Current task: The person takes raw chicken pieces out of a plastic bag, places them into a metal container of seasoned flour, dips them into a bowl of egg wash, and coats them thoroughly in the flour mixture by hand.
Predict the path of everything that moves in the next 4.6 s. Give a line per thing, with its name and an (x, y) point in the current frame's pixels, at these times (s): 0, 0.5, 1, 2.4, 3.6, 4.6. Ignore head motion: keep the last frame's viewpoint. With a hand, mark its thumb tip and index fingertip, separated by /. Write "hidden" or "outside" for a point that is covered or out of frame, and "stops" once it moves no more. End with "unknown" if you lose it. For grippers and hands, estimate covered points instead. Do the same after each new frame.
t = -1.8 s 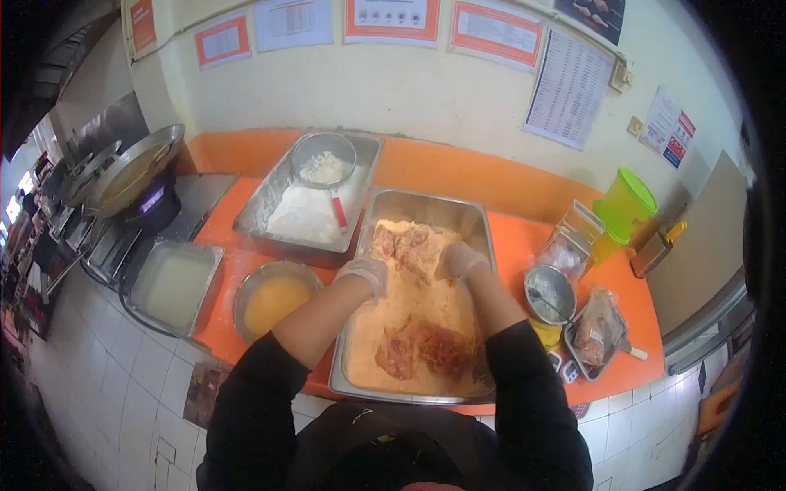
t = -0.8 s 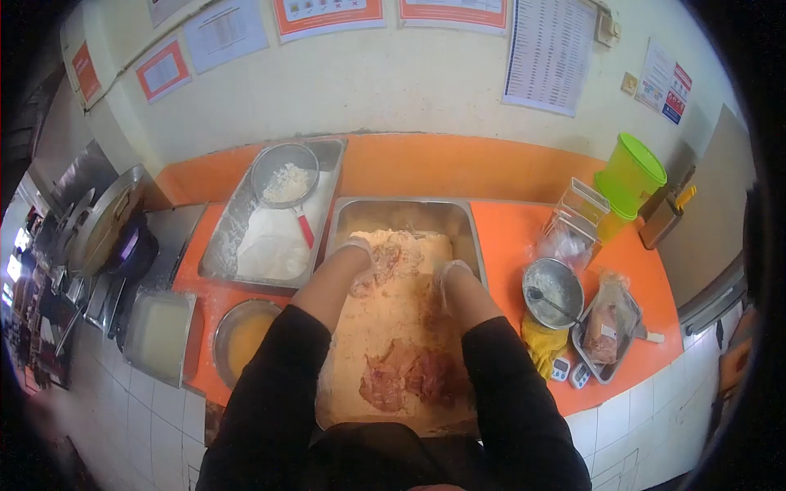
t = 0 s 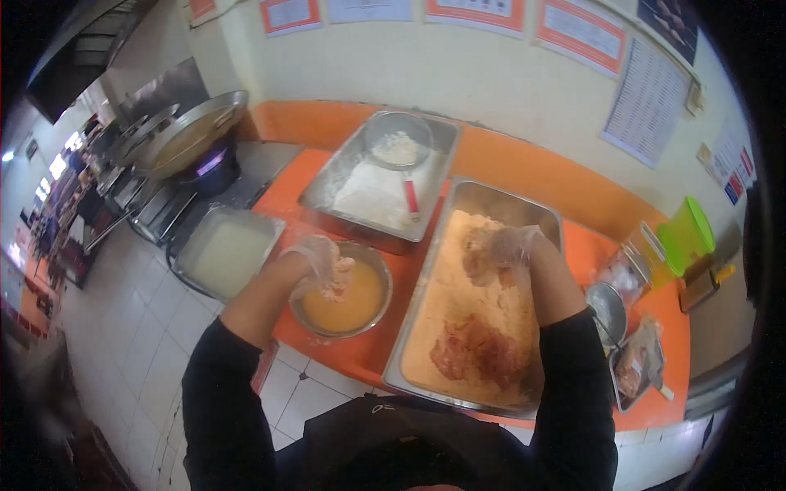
raw chicken piece: (336, 276) (317, 301) (313, 301) (463, 319) hidden hidden
raw chicken piece: (481, 260) (349, 287) (355, 294) (483, 339) hidden hidden
left hand: (344, 268)/(327, 265) (321, 317)/(321, 302) (320, 314)/(319, 303) (443, 306)/(443, 301) (219, 443)/(223, 445) (481, 248)/(477, 238)
right hand: (486, 280)/(487, 271) (346, 289)/(353, 290) (357, 299)/(359, 298) (507, 306)/(508, 300) (171, 329)/(189, 324) (491, 247)/(497, 242)

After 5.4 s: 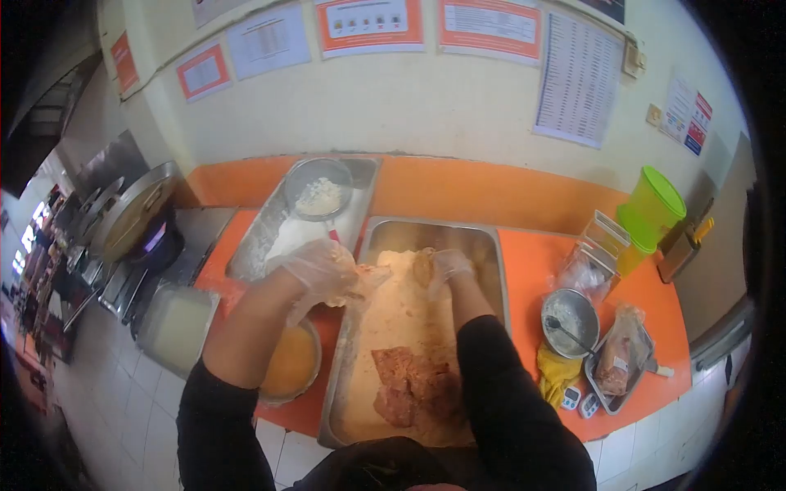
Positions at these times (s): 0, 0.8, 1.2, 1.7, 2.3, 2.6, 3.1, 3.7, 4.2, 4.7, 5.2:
raw chicken piece: (357, 280) (261, 358) (267, 364) (247, 352) (389, 368) stops
raw chicken piece: (425, 268) (279, 348) (302, 357) (299, 337) (453, 368) (441, 378) (441, 378) (441, 378) (441, 378) (441, 378) hidden
raw chicken piece: hidden (420, 287) (420, 287) (420, 287) (420, 287) (430, 285) (413, 283) (265, 365) (262, 368) (303, 347) (418, 375)
left hand: (337, 291)/(337, 281) (260, 376)/(258, 375) (261, 376)/(263, 373) (241, 364)/(237, 356) (346, 378)/(341, 366) (363, 336)/(355, 330) (235, 371)/(241, 372) (226, 404)/(228, 398) (230, 425)/(221, 406) (250, 353)/(259, 340) (402, 270)/(401, 277)
right hand: (436, 270)/(442, 265) (269, 358)/(277, 355) (289, 372)/(294, 368) (293, 351)/(288, 349) (437, 347)/(436, 341) (435, 288)/(437, 288) (415, 272)/(421, 269) (275, 369)/(283, 367) (270, 359)/(275, 353) (330, 333)/(338, 328) (416, 352)/(419, 348)

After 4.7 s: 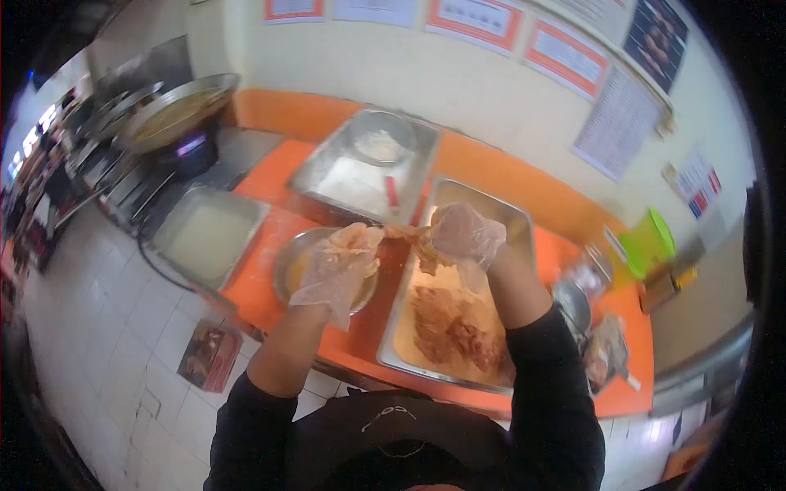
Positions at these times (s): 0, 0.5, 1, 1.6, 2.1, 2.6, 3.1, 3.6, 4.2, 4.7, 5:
raw chicken piece: (420, 245) (473, 307) (458, 323) (458, 323) (458, 323) (458, 323) (458, 323) (458, 323) (458, 323) hidden hidden
left hand: (372, 241)/(375, 233) (471, 217)/(459, 226) (457, 259)/(440, 238) (440, 244)/(437, 218) (443, 291)/(440, 286) (448, 316)/(445, 298) (457, 310)/(449, 302) (442, 363)/(433, 367) (473, 317)/(458, 324) (443, 292)/(443, 288) (447, 293)/(446, 287)
right hand: (438, 241)/(441, 240) (480, 283)/(480, 282) (468, 268)/(471, 263) (460, 230)/(463, 209) (477, 291)/(472, 288) (482, 329)/(477, 305) (508, 329)/(508, 313) (477, 362)/(464, 350) (479, 344)/(482, 332) (518, 305)/(516, 304) (489, 293)/(486, 288)

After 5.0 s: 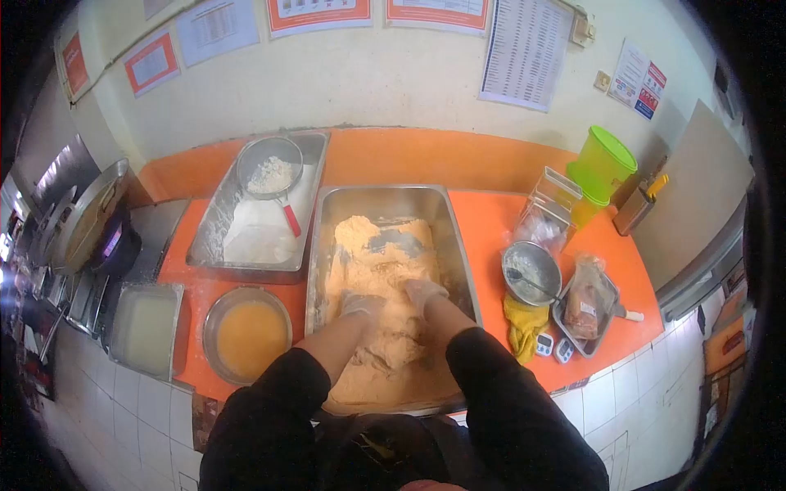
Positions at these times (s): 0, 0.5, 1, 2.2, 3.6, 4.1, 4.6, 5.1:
left hand: (374, 314)/(374, 306) (373, 283)/(366, 272) (378, 317)/(373, 306) (389, 366)/(383, 348) (372, 353)/(377, 353) (364, 358)/(361, 351) (361, 382)/(368, 371) (363, 332)/(358, 329)
right hand: (418, 300)/(415, 295) (409, 275)/(408, 272) (408, 307)/(409, 303) (416, 369)/(415, 366) (409, 271)/(404, 258) (381, 318)/(377, 318) (421, 366)/(419, 358) (409, 321)/(412, 312)

